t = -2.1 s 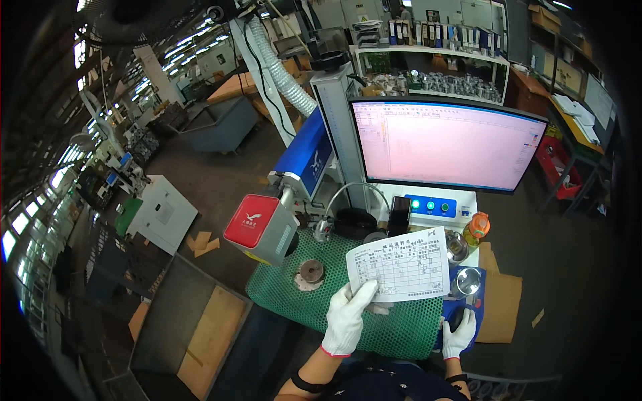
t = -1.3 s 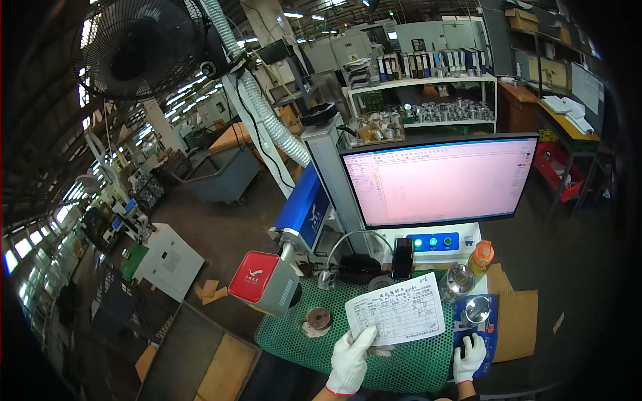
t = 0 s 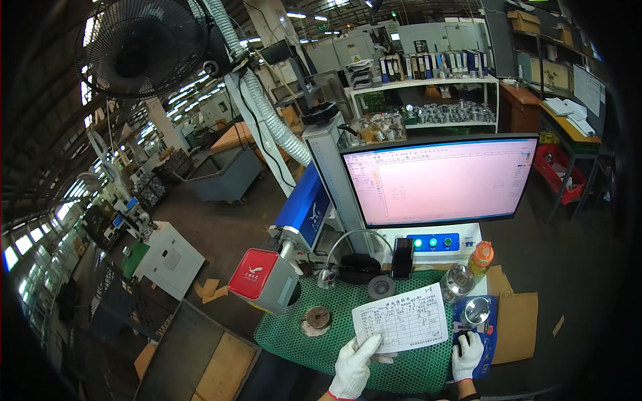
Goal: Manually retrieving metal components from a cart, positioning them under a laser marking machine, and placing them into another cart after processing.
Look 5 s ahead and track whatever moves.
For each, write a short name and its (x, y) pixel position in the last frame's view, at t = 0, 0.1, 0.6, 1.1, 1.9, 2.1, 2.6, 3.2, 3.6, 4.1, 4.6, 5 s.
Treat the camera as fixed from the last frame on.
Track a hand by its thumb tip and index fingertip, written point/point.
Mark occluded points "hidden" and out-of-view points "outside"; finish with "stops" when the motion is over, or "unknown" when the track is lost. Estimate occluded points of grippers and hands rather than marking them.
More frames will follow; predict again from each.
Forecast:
white paper form: (400, 319) (401, 319) (399, 319) (395, 321) (394, 323) (394, 324) (393, 325) (388, 324) (389, 324) (378, 323) (356, 319) (385, 308)
left hand: (375, 338)/(385, 334) (375, 336)/(384, 332) (375, 337)/(384, 331) (371, 339)/(381, 334) (371, 340)/(379, 335) (370, 341)/(379, 335) (370, 342)/(379, 336) (363, 343)/(375, 343) (360, 340)/(371, 339) (350, 341)/(363, 339) (336, 337)/(344, 333) (367, 317)/(371, 316)

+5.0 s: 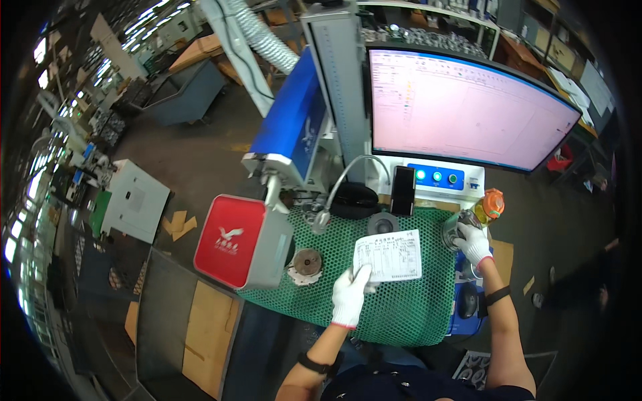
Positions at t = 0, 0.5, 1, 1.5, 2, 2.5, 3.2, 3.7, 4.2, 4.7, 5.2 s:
white paper form: (388, 257) (425, 244) (425, 243) (432, 221) stops
large shiny silver piston: (459, 229) (461, 228) (458, 232) (452, 212) stops
dark grey piston: (382, 225) (382, 225) (382, 225) (382, 225) (382, 225) (378, 230) hidden hidden (413, 283) (406, 301) (398, 287)
left hand: (366, 267)/(369, 263) (411, 250)/(407, 252) (406, 248)/(401, 244) (427, 248)/(409, 237) (366, 295)/(355, 280) (359, 292)/(351, 277) (371, 305)/(372, 290) (396, 295)/(395, 279) (379, 292)/(379, 279) (347, 287)/(342, 274) (354, 295)/(347, 279)
right hand: (456, 240)/(459, 227) (452, 242)/(454, 228) (460, 240)/(463, 226) (450, 227)/(450, 212) (449, 229)/(450, 218) (378, 251)/(386, 214) (376, 283)/(400, 250) (409, 295)/(429, 265) (390, 294)/(414, 267) (388, 314)/(412, 284) (387, 302)/(401, 270)

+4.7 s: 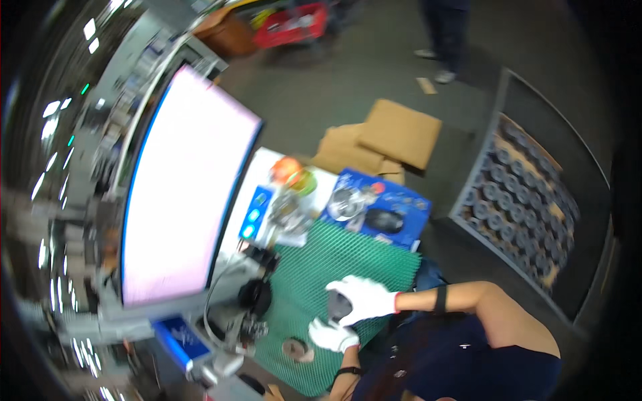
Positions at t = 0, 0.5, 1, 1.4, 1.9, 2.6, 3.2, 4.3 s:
large shiny silver piston: (289, 213) (289, 213) (289, 213) (292, 214) (303, 238) (304, 234) (289, 231) (281, 247)
left hand: (331, 321)/(317, 322) (337, 320)/(321, 321) (342, 324)/(328, 325) (347, 323)/(330, 325) (340, 320)/(330, 327) (353, 326)/(335, 327) (345, 323)/(332, 327) (334, 313)/(318, 314)
right hand: (344, 323)/(329, 289) (344, 308)/(316, 291) (310, 285)/(292, 261) (297, 235)/(290, 222) (323, 265)/(302, 249) (318, 258)/(306, 247) (298, 253)/(292, 244) (418, 335)/(412, 320)

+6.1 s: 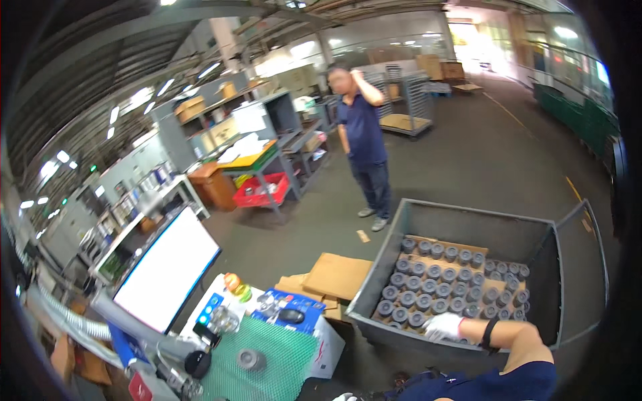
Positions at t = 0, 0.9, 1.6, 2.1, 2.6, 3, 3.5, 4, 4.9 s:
left hand: (347, 397)/(349, 395) outside (348, 396)/outside (364, 395)/(353, 398) (348, 388)/(339, 391) (348, 381)/(339, 374) (303, 393)/(286, 385) outside outside
right hand: (430, 328)/(422, 329) outside (344, 390)/(323, 377) (382, 305)/(378, 320) (384, 301)/(371, 314) (348, 360)/(337, 369) (302, 353)/(285, 363) (278, 393)/(265, 399) (270, 383)/(273, 374)

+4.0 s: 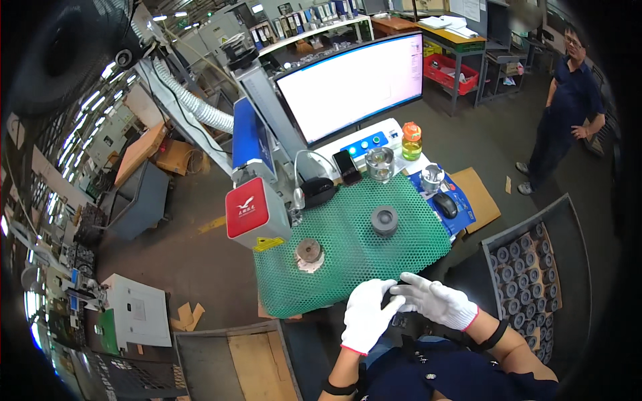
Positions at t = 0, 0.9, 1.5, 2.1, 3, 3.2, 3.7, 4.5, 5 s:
dark grey piston: (384, 221) (384, 221) (384, 221) (384, 221) (384, 213) (388, 210) (323, 275) (310, 246) (313, 245)
left hand: (400, 297)/(391, 281) (358, 315)/(349, 311) (431, 309)/(423, 303) (426, 328)/(415, 330) (311, 367)/(301, 364) (303, 362)/(295, 359) (323, 306)/(312, 293) (317, 340)/(313, 334) (317, 345)/(312, 339)
right hand: (435, 283)/(401, 276) (396, 254)/(395, 244) (430, 312)/(420, 306) (430, 331)/(418, 328) (379, 229)/(392, 198) (378, 226)/(393, 196) (326, 270)/(328, 258) (317, 259)/(318, 242) (319, 264)/(314, 236)

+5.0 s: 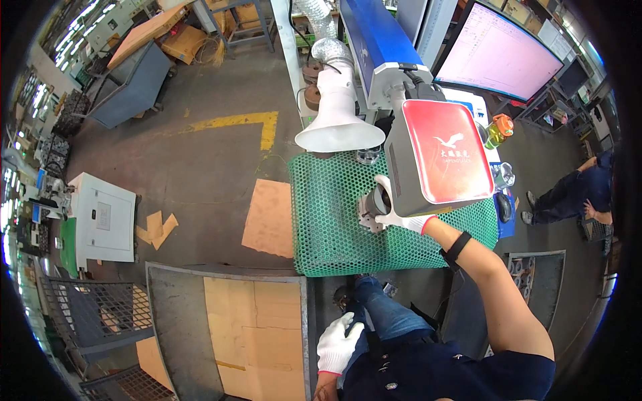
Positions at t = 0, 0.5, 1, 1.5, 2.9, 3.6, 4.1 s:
dark grey piston: hidden hidden hidden hidden (490, 397) (469, 387) (468, 391)
left hand: (359, 326)/(347, 315) (357, 328)/(345, 317) (345, 329)/(336, 321) (329, 337)/(316, 325) (461, 397)/(463, 386) (463, 390)/(463, 382) (475, 383)/(473, 377)
right hand: (380, 226)/(379, 190) (377, 221)/(373, 188) (365, 213)/(369, 186) (425, 290)/(433, 271) (469, 396)/(467, 392) (458, 382)/(462, 384) (456, 383)/(460, 388)

